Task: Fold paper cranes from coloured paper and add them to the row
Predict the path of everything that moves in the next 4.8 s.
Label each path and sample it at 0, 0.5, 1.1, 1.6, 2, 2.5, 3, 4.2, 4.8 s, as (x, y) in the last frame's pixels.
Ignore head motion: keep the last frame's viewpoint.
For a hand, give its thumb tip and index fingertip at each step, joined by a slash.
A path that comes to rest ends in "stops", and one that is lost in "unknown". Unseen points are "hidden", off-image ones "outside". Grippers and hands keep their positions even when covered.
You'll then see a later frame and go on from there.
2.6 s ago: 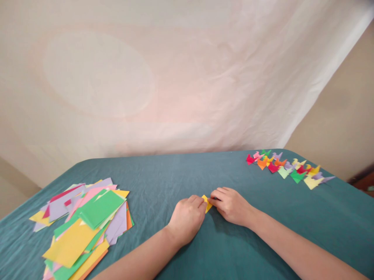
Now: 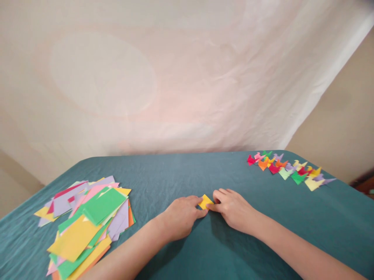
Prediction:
left hand: (195, 219)/(207, 216) (193, 219)/(208, 218) (200, 216)/(211, 212) (200, 209)/(207, 205) (197, 210)/(207, 204) (203, 211)/(208, 204) (205, 211)/(209, 201) (205, 210)/(210, 199) (204, 207)/(210, 198)
right hand: (216, 208)/(209, 209) (217, 202)/(210, 202) (214, 199)/(211, 198) (209, 203)/(211, 201) (209, 204)/(211, 201) (212, 204)/(210, 202) stops

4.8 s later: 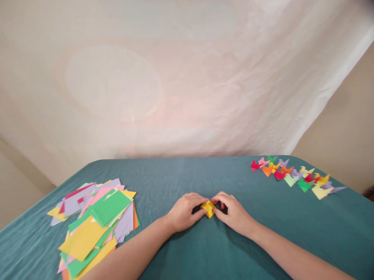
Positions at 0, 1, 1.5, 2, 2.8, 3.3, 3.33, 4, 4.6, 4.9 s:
left hand: (207, 212)/(213, 203) (202, 206)/(204, 201) (202, 206)/(204, 206) (202, 204)/(204, 204) (203, 205)/(210, 204) stops
right hand: (216, 210)/(212, 206) (214, 209)/(211, 205) (212, 208)/(210, 204) (212, 209)/(211, 205) (213, 205)/(211, 206) (213, 205)/(211, 205) (213, 205)/(211, 205) (213, 206)/(210, 206) (208, 207)/(209, 205) (210, 204)/(209, 205)

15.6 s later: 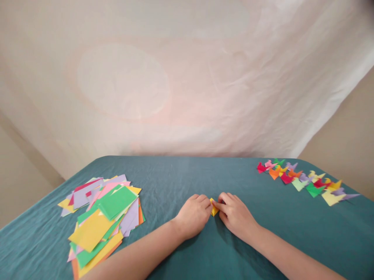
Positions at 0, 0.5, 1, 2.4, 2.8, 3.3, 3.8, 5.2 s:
left hand: (210, 213)/(212, 211) (209, 221)/(216, 213) (207, 224)/(215, 218) (206, 227)/(217, 221) (208, 228)/(217, 217) (208, 227)/(216, 222) (212, 224)/(215, 216) (214, 215)/(214, 201)
right hand: (221, 208)/(214, 208) (225, 206)/(214, 208) (229, 214)/(212, 208) (227, 211)/(215, 207) (226, 211)/(217, 208) (226, 212)/(217, 210) (224, 208)/(216, 208) (218, 209)/(218, 205)

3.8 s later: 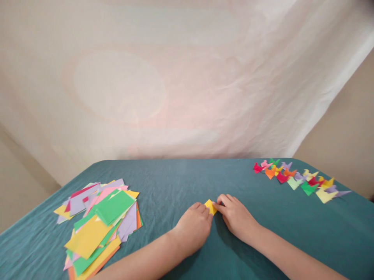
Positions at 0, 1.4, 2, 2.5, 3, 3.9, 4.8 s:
left hand: (210, 225)/(213, 218) (212, 216)/(211, 203) (210, 217)/(210, 195) (209, 210)/(212, 198) (208, 205)/(210, 207) (208, 207)/(213, 207) (209, 208)/(213, 198)
right hand: (222, 209)/(214, 209) (215, 211)/(216, 207) (215, 212)/(213, 207) (217, 209)/(217, 213) (220, 206)/(215, 201) (220, 206)/(220, 213) (222, 204)/(216, 203)

